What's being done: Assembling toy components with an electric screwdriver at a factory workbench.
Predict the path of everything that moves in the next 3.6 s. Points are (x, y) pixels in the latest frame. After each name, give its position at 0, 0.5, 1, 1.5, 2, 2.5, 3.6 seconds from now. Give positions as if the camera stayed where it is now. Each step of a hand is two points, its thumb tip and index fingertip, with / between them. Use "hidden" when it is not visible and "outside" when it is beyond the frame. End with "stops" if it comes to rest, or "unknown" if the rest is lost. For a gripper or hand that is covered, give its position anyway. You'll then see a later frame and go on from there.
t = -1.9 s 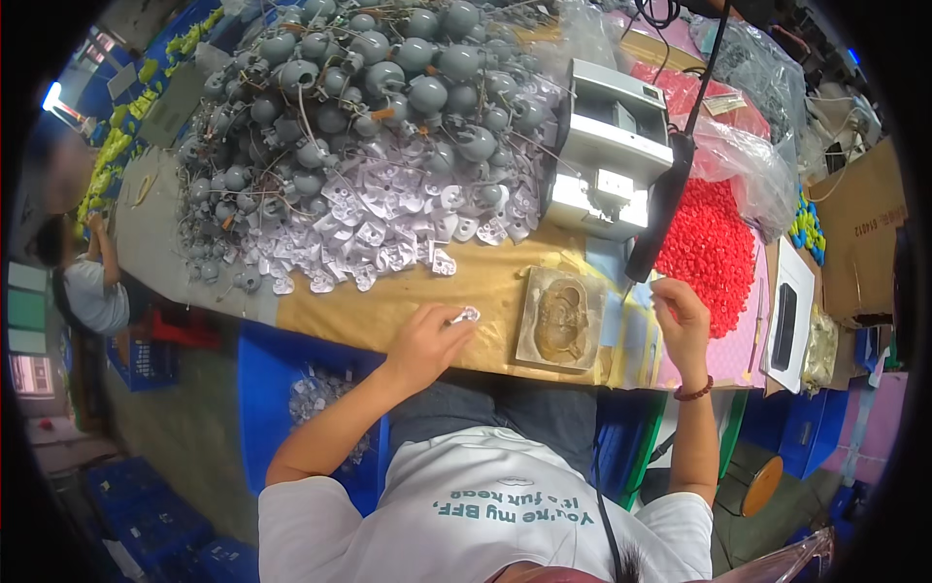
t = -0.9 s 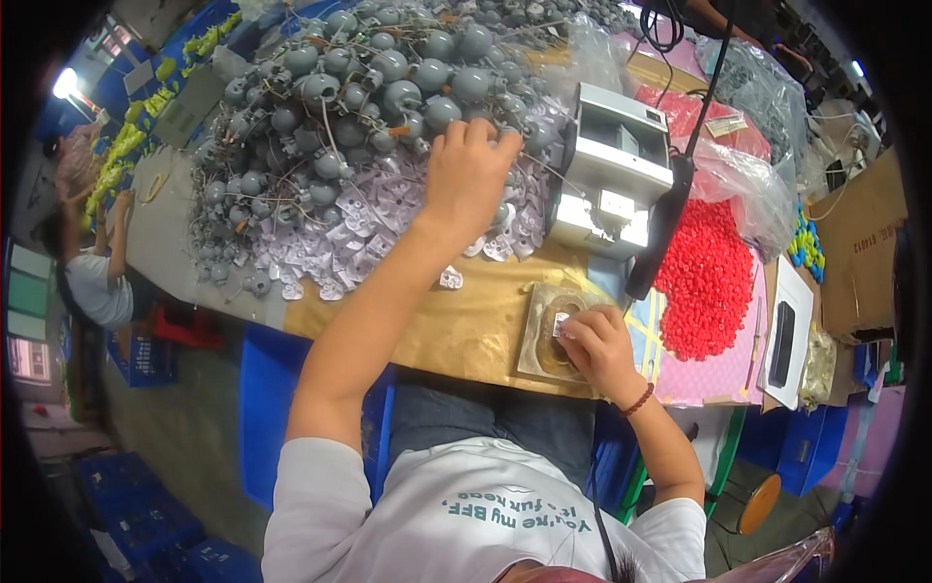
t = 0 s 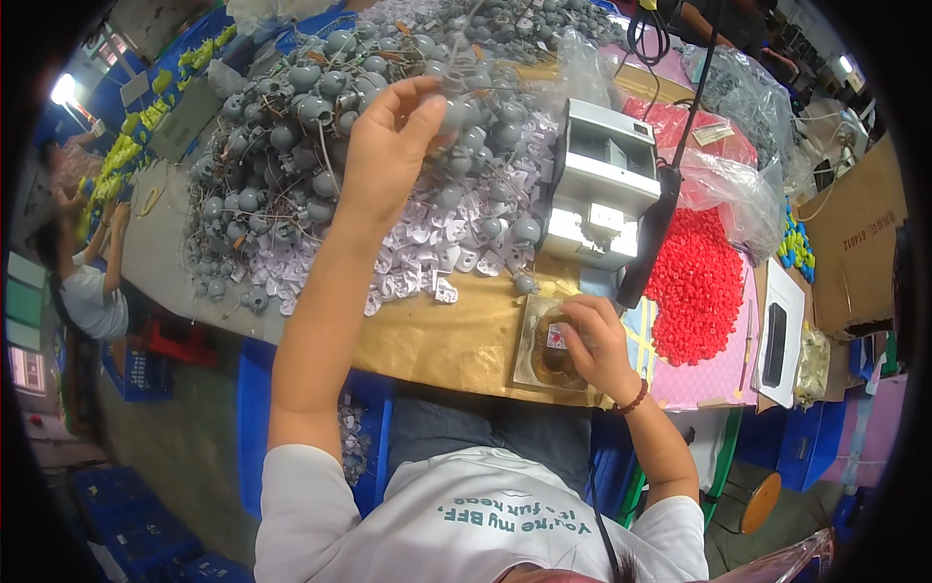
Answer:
grey ball toy part with cord: (526, 230) (527, 227) (567, 328) (526, 370) (533, 363) (544, 349) (547, 342)
grey ball toy part with cord: (449, 117) (486, 136) (483, 242) (462, 278) stops
left hand: (433, 103)/(437, 87) (470, 136)/(482, 109) (476, 259)/(499, 245) (537, 388)/(537, 347) (536, 375)/(541, 342) (544, 365)/(557, 339) (537, 364)/(555, 343)
right hand: (564, 331)/(566, 310) (541, 255)/(541, 236) (600, 356)/(585, 336) (574, 361)/(570, 349) (577, 359)/(561, 338) (600, 345)/(595, 322) (576, 337)/(576, 320)

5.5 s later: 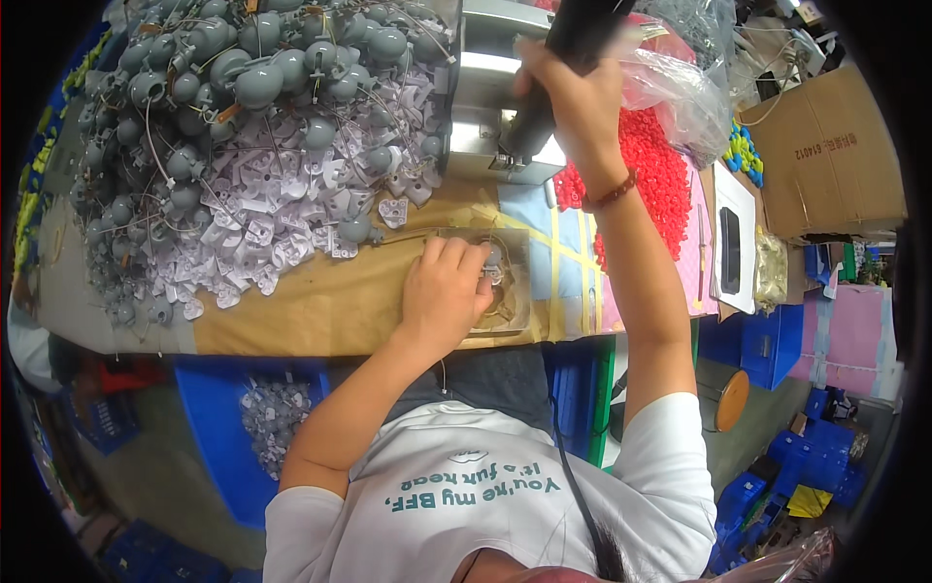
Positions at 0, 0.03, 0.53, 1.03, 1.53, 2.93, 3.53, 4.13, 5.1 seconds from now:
black electric screwdriver: (565, 51) (569, 51) (606, 164) (610, 191) (605, 242) (581, 138) stops
small white plastic plate: (393, 211) (393, 211) (393, 211) (393, 211) (393, 211) (393, 211) (393, 211) hidden (480, 269)
grey ball toy part with cord: (489, 259) (488, 259) (486, 266) (487, 266) (484, 269) (491, 266) (326, 391) hidden hidden
left hand: (482, 283)/(484, 251) (482, 283)/(484, 250) (482, 282)/(484, 251) (482, 282)/(487, 253) (478, 284)/(485, 254) (482, 286)/(485, 259) (324, 397)/(331, 375) (398, 227)/(396, 215) (453, 277)/(448, 244)
right hand: (516, 55)/(539, 44) (512, 60)/(537, 50) (508, 218)/(549, 122) (505, 235)/(556, 144) (487, 276)/(491, 239) (495, 220)/(494, 207) (598, 213)/(596, 202) (592, 214)/(588, 208) (495, 280)/(494, 272)

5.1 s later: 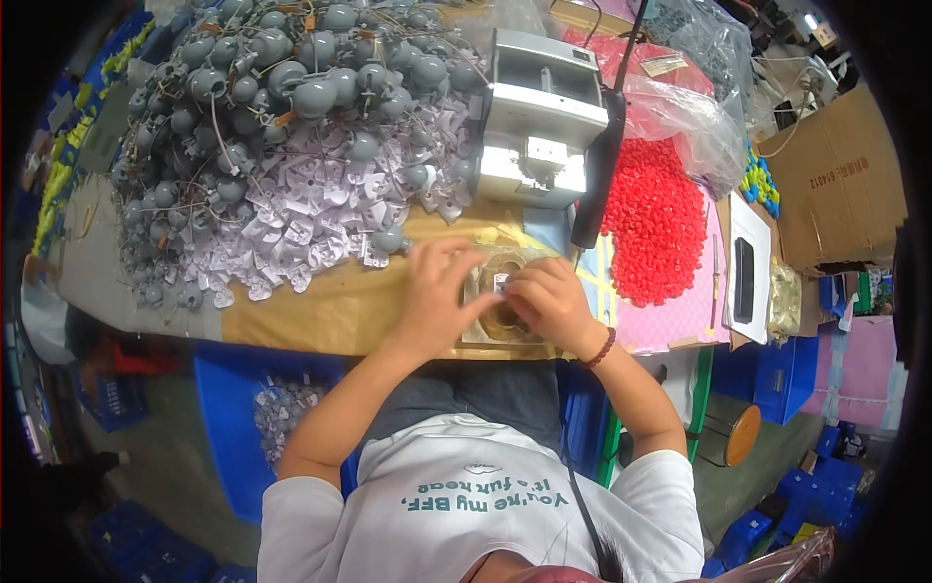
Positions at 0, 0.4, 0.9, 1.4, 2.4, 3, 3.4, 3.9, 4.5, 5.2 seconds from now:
grey ball toy part with cord: (387, 238) (388, 238) (464, 334) (509, 427) (477, 328) (483, 299) (487, 300) (492, 300) (492, 297) (513, 272)
left hand: (477, 289)/(474, 258) (408, 258)/(407, 226) (477, 356)/(500, 347) (507, 437)/(542, 450) (484, 334)/(488, 318) (480, 324)/(495, 291) (488, 319)/(501, 290) (487, 312)/(503, 290) (490, 317)/(499, 291) (504, 302)/(508, 273)
right hand: (516, 295)/(515, 286) (509, 303)/(509, 285) (504, 307)/(497, 255) (502, 314)/(466, 272) (521, 308)/(508, 289) (523, 322)/(512, 301) (574, 267)/(569, 227) (568, 320)/(561, 292) (554, 292)/(549, 260) (509, 285)/(525, 253)

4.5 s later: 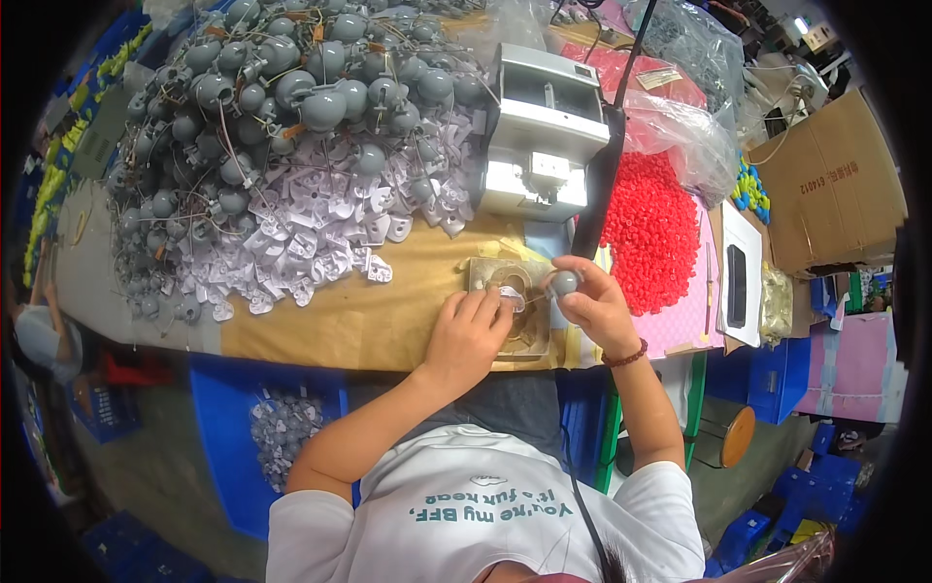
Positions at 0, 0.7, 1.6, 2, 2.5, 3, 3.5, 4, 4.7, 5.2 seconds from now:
black electric screwdriver: (600, 182) (600, 182) (712, 157) (605, 80) (618, 203) (619, 229) (590, 283) (661, 202) (598, 180) (598, 180)
grey ball toy part with cord: (497, 310) (516, 286) (517, 292) (515, 290) hidden hidden hidden (512, 288) (515, 295) (519, 292)
left hand: (494, 329)/(503, 304) (507, 314)/(512, 286) (506, 312)/(513, 285) (507, 311)/(512, 284) (509, 309)/(508, 285) (505, 311)/(511, 282) (502, 311)/(509, 289) (506, 309)/(504, 280) (508, 315)/(509, 290) (510, 315)/(512, 291)
right hand: (557, 304)/(552, 274) (511, 298)/(528, 266) (626, 151)/(663, 109) (549, 92)/(570, 82) (539, 243)/(551, 222) (534, 262)/(553, 219) (517, 304)/(506, 292) (614, 208)/(619, 206) (521, 279)/(517, 271) (535, 250)/(531, 249)

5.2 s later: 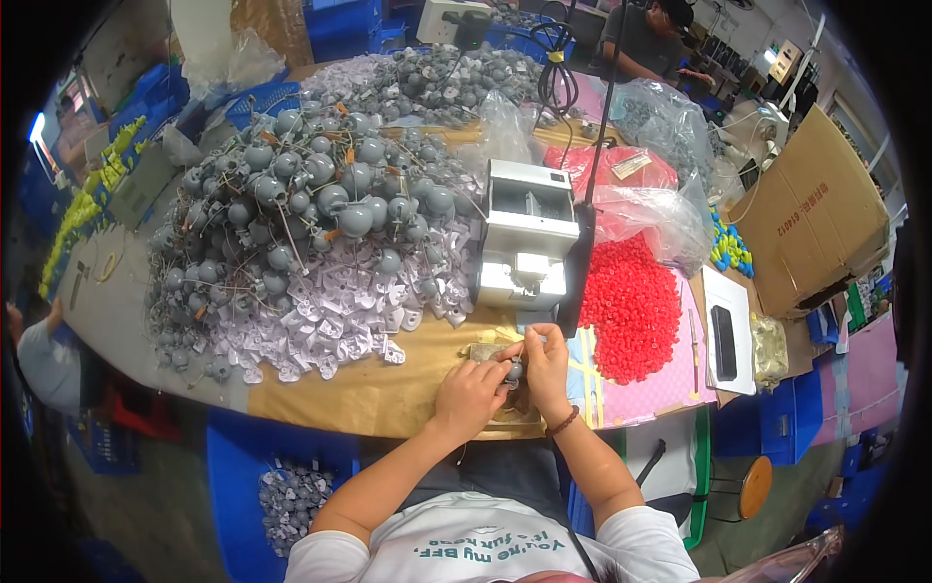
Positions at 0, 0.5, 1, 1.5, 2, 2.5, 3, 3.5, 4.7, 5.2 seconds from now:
small white plastic plate: (393, 353) (393, 353) (447, 366) (506, 379) (502, 373) (503, 375) (501, 378) (509, 378) (503, 376) (501, 374)
grey ball toy part with cord: (513, 370) (334, 474) hidden hidden hidden hidden hidden hidden hidden hidden
grey ball toy part with cord: (440, 200) (440, 200) (440, 200) (440, 200) (440, 200) (440, 200) (465, 204) (504, 211) (485, 401) (484, 389)
left hand: (505, 390)/(506, 370) (346, 474)/(352, 455) (403, 371)/(410, 359) (509, 390)/(511, 372) (483, 309)/(484, 300) (459, 227)/(464, 218) (465, 201)/(464, 192) (502, 187)/(505, 201) (495, 408)/(483, 384) (492, 399)/(486, 374)
right hand: (525, 334)/(522, 334) (609, 331)/(607, 319) (619, 325)/(616, 320) (619, 329)/(615, 322) (618, 323)/(619, 317) (507, 383)/(512, 378) (507, 396)/(504, 385) (547, 366)/(557, 339) (518, 400)/(507, 382) (514, 397)/(506, 378)

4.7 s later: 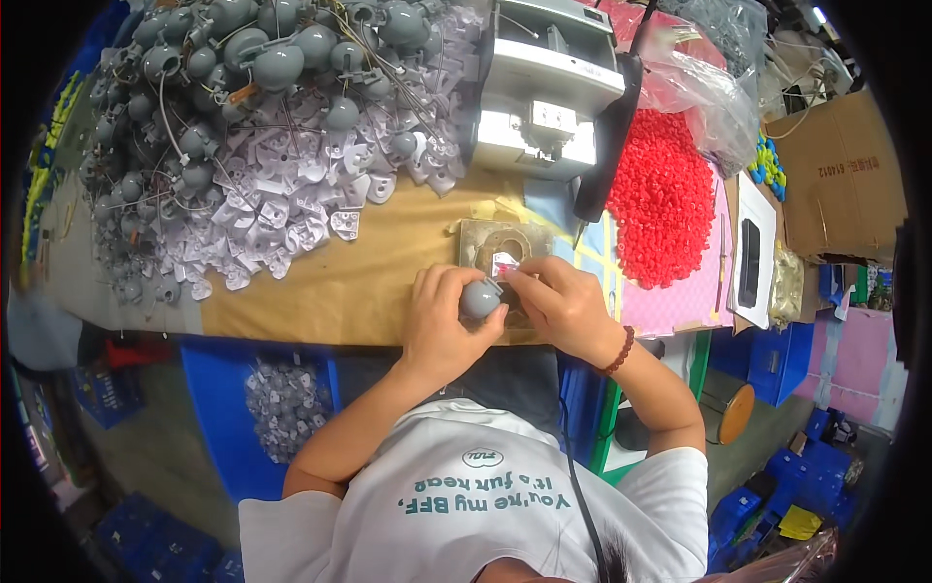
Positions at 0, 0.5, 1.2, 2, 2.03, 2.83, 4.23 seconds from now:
black electric screwdriver: (609, 138) (609, 138) (609, 138) (609, 138) (609, 138) (609, 138) (593, 45)
grey ball toy part with cord: (479, 299) (478, 283) (485, 283) (484, 275) (483, 274) (486, 273) (511, 253)
left hand: (491, 310)/(477, 278) (488, 298)/(482, 264) (483, 299)/(490, 267) (481, 295)/(500, 271) (482, 295)/(500, 271) (480, 298)/(499, 278) (505, 281)/(508, 252)
right hand: (522, 300)/(510, 277) (517, 296)/(508, 270) (520, 305)/(521, 292) (569, 284)/(567, 261) (570, 279)/(569, 259) (522, 268)/(519, 233) (540, 39)/(563, 26)

